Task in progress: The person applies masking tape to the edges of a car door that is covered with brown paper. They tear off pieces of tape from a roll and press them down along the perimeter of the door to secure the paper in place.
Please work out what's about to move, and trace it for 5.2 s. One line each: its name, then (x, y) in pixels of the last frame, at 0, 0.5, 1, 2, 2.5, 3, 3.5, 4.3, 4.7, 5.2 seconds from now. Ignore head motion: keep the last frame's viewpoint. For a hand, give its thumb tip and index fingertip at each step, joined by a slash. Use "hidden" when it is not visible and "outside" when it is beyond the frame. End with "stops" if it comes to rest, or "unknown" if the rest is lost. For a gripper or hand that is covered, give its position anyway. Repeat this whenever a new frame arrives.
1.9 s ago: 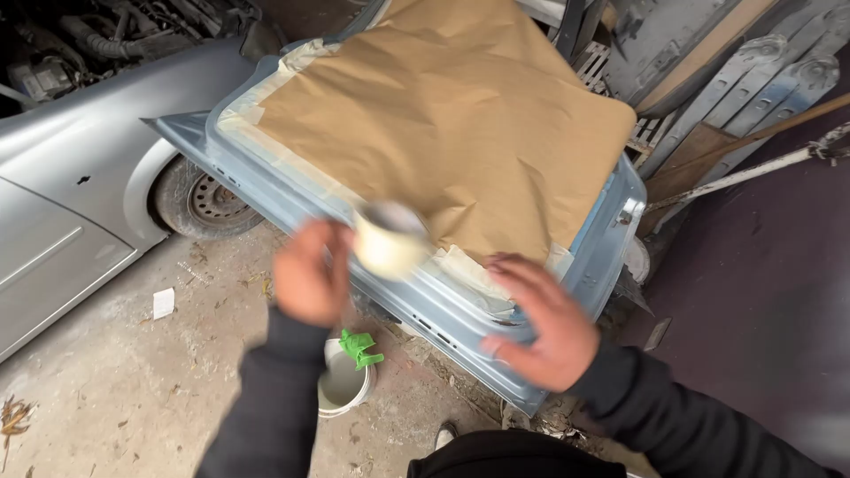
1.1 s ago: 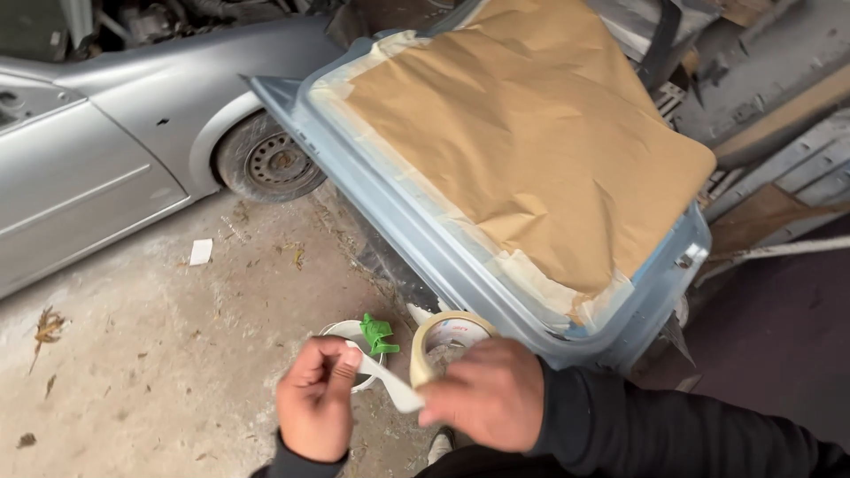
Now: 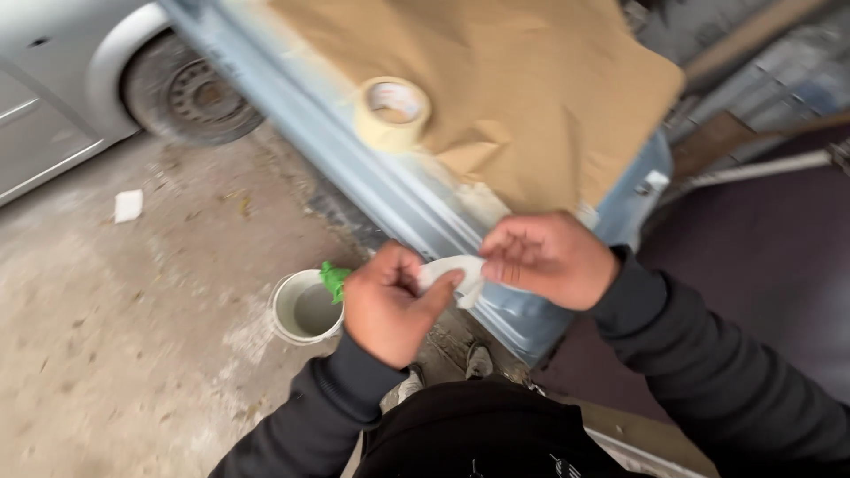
strip of masking tape: (454, 275) (550, 251) (530, 263) (518, 262) (518, 263) (519, 263) (517, 261) stops
left hand: (459, 277)/(419, 287) (520, 259)/(508, 250) (509, 284)/(496, 279) (498, 283)/(486, 280) (497, 284)/(486, 282) (494, 279)/(484, 275) (493, 272)/(479, 271) stops
right hand: (484, 270)/(483, 259) (572, 263)/(575, 253) (547, 271)/(552, 246) (539, 274)/(545, 246) (546, 270)/(549, 244) (551, 264)/(550, 245) (550, 267)/(563, 267) (536, 302)/(532, 268) (555, 306)/(532, 271) (556, 309)/(532, 275)

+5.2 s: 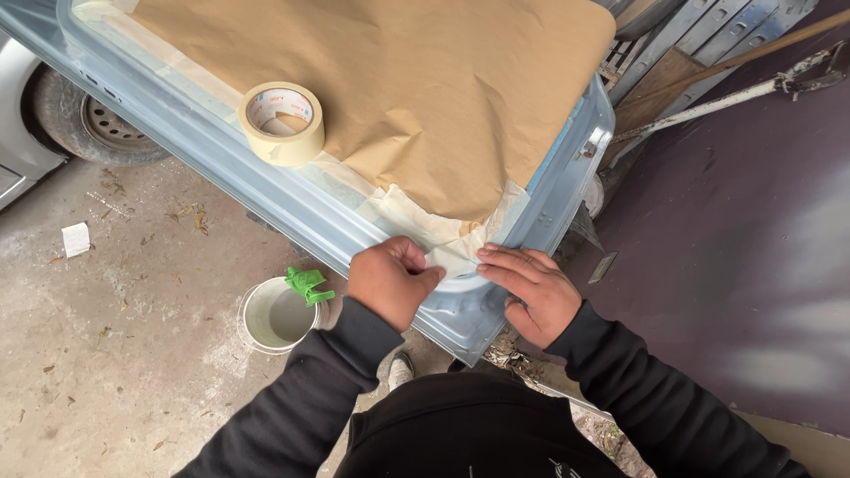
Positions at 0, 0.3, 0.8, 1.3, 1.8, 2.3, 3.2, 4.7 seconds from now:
left hand: (435, 278)/(421, 275) (437, 279)/(421, 277) (452, 278)/(447, 273) (432, 271)/(424, 262) (434, 274)/(424, 265) (430, 274)/(421, 263) (430, 274)/(424, 265) (432, 256)/(439, 256)
right hand: (508, 300)/(476, 270) (508, 300)/(472, 271) (510, 297)/(470, 274) (512, 299)/(468, 270) (512, 304)/(464, 276) (510, 305)/(460, 278) (510, 304)/(457, 274) (498, 304)/(447, 274)

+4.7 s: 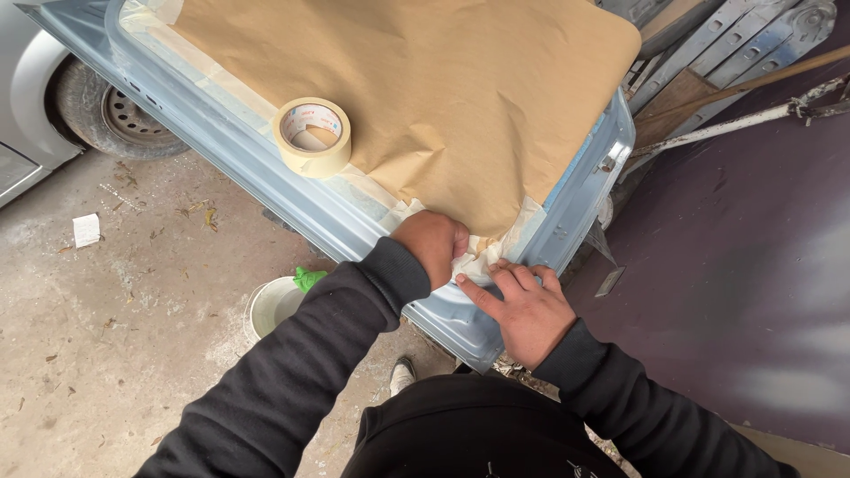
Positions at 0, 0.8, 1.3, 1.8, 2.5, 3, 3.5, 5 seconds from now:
left hand: (445, 260)/(453, 261) (451, 265)/(456, 263) (445, 264)/(444, 255) (463, 299)/(465, 272) (482, 328)/(477, 267) (485, 321)/(469, 261) (478, 327)/(471, 265) (355, 171)/(292, 126)
right hand: (508, 313)/(460, 279) (507, 310)/(456, 278) (506, 308)/(456, 276) (508, 322)/(471, 283) (509, 326)/(480, 278) (487, 329)/(471, 280) (493, 333)/(489, 307) (572, 302)/(572, 290)

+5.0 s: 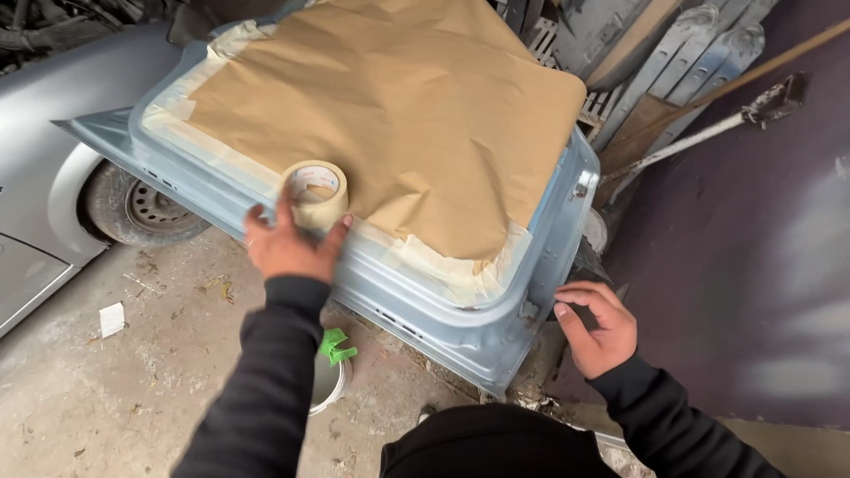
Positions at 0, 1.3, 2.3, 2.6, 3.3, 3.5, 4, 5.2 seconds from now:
roll of masking tape: (315, 195) (564, 360) (627, 332) (632, 336) (649, 341) (647, 346) (641, 364) (662, 424)
strip of masking tape: hidden (503, 366) (501, 286) (494, 288) (485, 269) stops
left hand: (347, 220)/(288, 189) (469, 355)/(482, 351) (508, 285)/(465, 241) (478, 295)/(506, 274) (466, 276)/(469, 268) (495, 294)/(505, 280) (514, 342)/(504, 278) (465, 263)/(460, 238)
right hand: (560, 312)/(558, 301) (537, 377)/(538, 366) (613, 343)/(609, 333) (620, 346)/(616, 337) (638, 350)/(635, 341) (639, 354)/(635, 345) (641, 365)/(640, 355) (660, 428)/(663, 419)

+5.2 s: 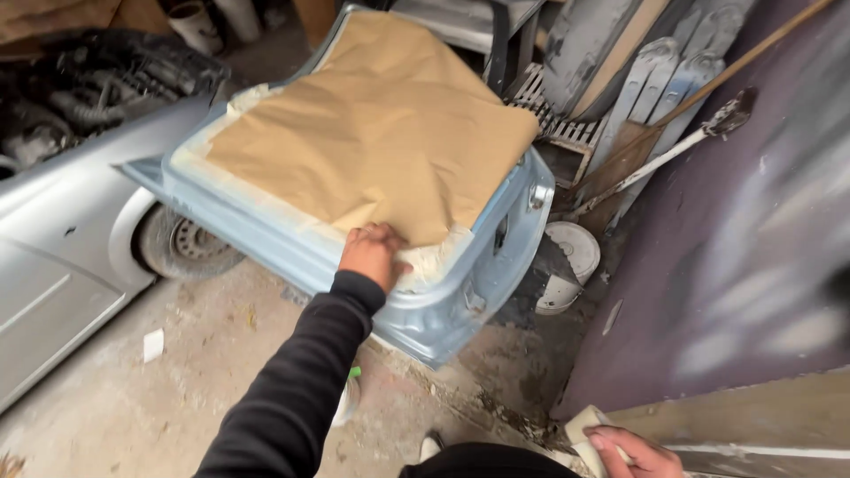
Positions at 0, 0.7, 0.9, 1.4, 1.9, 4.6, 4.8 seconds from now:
roll of masking tape: (592, 438) (587, 436) (566, 439) (471, 436) (482, 431) hidden hidden
light blue car door covered with brown paper: (379, 146) (379, 146) (379, 146) (379, 146) (379, 146) (379, 185) (385, 181)
left hand: (404, 272)/(399, 249) (334, 261)/(342, 241) (353, 266)/(362, 243) (365, 348)/(382, 308) (417, 401)/(419, 392) (203, 218)/(217, 225) (174, 227)/(191, 234)
right hand: (596, 445)/(598, 435) (596, 435)/(589, 432) (572, 437)/(570, 430) (457, 470)/(513, 387) (472, 454)/(508, 390) unknown

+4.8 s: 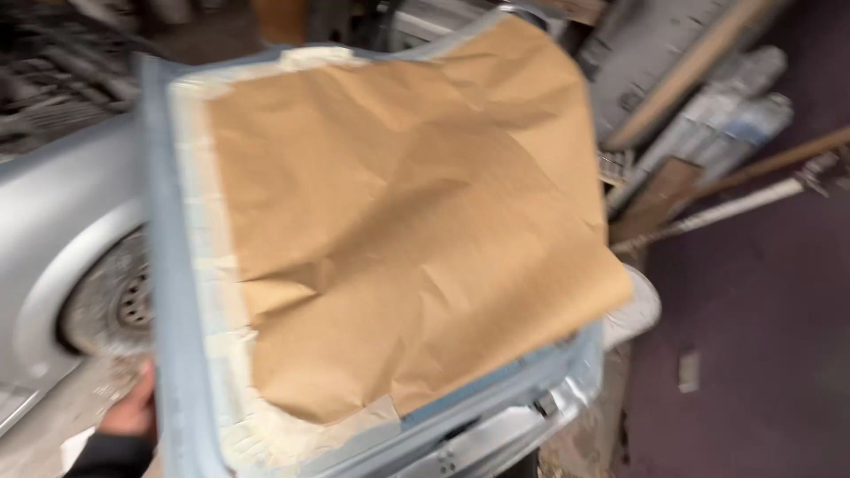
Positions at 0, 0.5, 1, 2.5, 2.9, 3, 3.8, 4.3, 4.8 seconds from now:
light blue car door covered with brown paper: (398, 232) (406, 235) (422, 241) stops

